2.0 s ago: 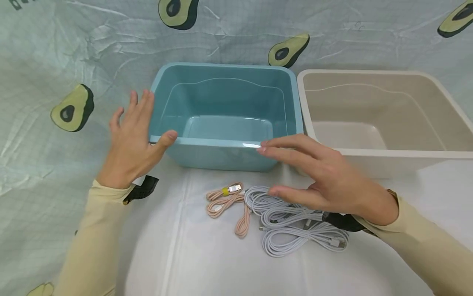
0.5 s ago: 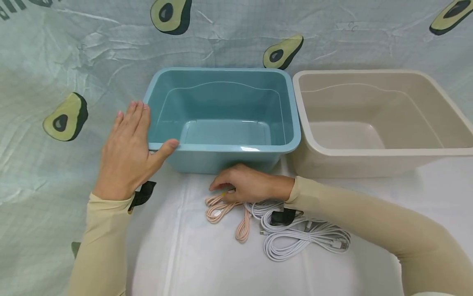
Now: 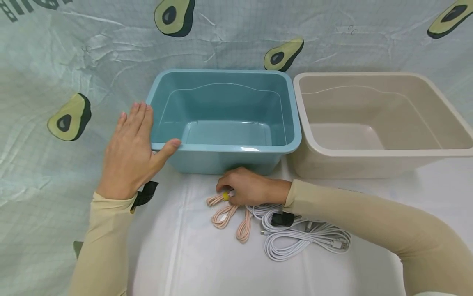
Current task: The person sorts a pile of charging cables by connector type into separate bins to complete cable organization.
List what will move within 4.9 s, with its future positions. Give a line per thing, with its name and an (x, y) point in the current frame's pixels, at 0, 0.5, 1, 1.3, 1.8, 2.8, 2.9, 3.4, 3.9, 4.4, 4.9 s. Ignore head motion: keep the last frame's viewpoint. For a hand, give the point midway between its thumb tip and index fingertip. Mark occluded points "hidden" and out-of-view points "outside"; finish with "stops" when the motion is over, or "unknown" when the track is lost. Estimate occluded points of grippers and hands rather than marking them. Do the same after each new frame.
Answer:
pink cable with yellow tie: (225, 197) (223, 201) (221, 203) (220, 204) (218, 207) (222, 213) (222, 212) (227, 196) (236, 157) (239, 116) (238, 91)
coiled pink cable: (228, 213) (231, 217) (235, 220) stops
right hand: (222, 196) (223, 201) (225, 202) (224, 204) (222, 206) (227, 214) (228, 214) (235, 200) (247, 161) (251, 119) (247, 95)

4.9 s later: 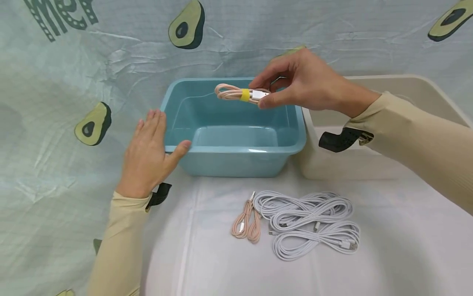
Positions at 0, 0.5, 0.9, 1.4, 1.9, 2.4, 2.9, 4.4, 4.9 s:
pink cable with yellow tie: (245, 95) (236, 86) (227, 87) (221, 93) (222, 101) (222, 108) (231, 136) stops
right hand: (253, 98) (243, 89) (234, 90) (227, 95) (227, 102) (226, 103) (228, 98) (218, 161) (223, 201)

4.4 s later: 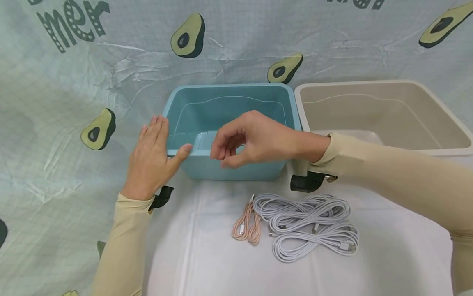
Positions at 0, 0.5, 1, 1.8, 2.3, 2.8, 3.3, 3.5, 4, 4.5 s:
coiled pink cable: (244, 222) (244, 222) (244, 222) (244, 222) (243, 222) (239, 220) (230, 214) (230, 213) (233, 215) (235, 215)
right hand: (217, 162) (223, 201) (228, 216) (235, 213) (241, 216) (239, 215) (230, 211) (229, 211) (233, 214) (235, 214)

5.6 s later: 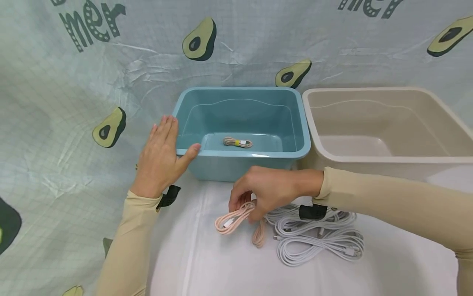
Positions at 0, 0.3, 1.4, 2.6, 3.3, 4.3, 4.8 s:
coiled pink cable: (237, 216) (239, 216) (253, 166) (247, 100) (239, 103) (238, 108) (245, 133)
right hand: (239, 217) (240, 216) (253, 166) (250, 106) (243, 108) (240, 114) (240, 110)

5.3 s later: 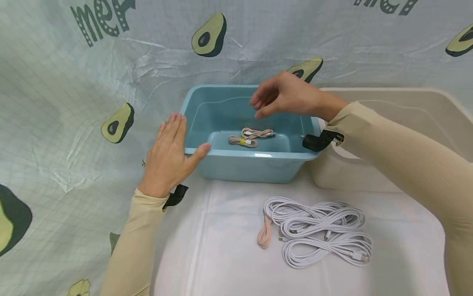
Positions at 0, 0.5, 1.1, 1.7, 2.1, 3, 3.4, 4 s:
coiled pink cable: (265, 231) (265, 231) (265, 231) (265, 231) (265, 231) (266, 229) (256, 222) (256, 218)
right hand: (251, 112) (252, 130) (247, 167) (245, 212) (249, 221) (262, 229) (254, 224) (257, 218)

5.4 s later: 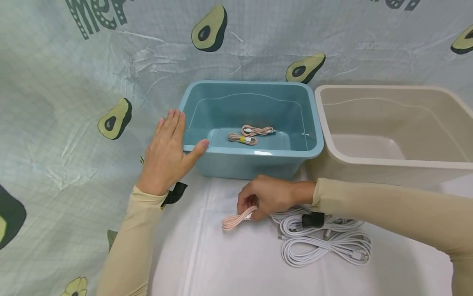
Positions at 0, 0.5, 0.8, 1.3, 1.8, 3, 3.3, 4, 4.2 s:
coiled pink cable: (242, 216) (243, 217) (247, 213) (257, 202) (265, 173) (251, 96) (251, 95) (246, 98) (245, 101)
right hand: (244, 217) (245, 218) (249, 214) (263, 202) (272, 172) (256, 100) (255, 98) (248, 103) (248, 106)

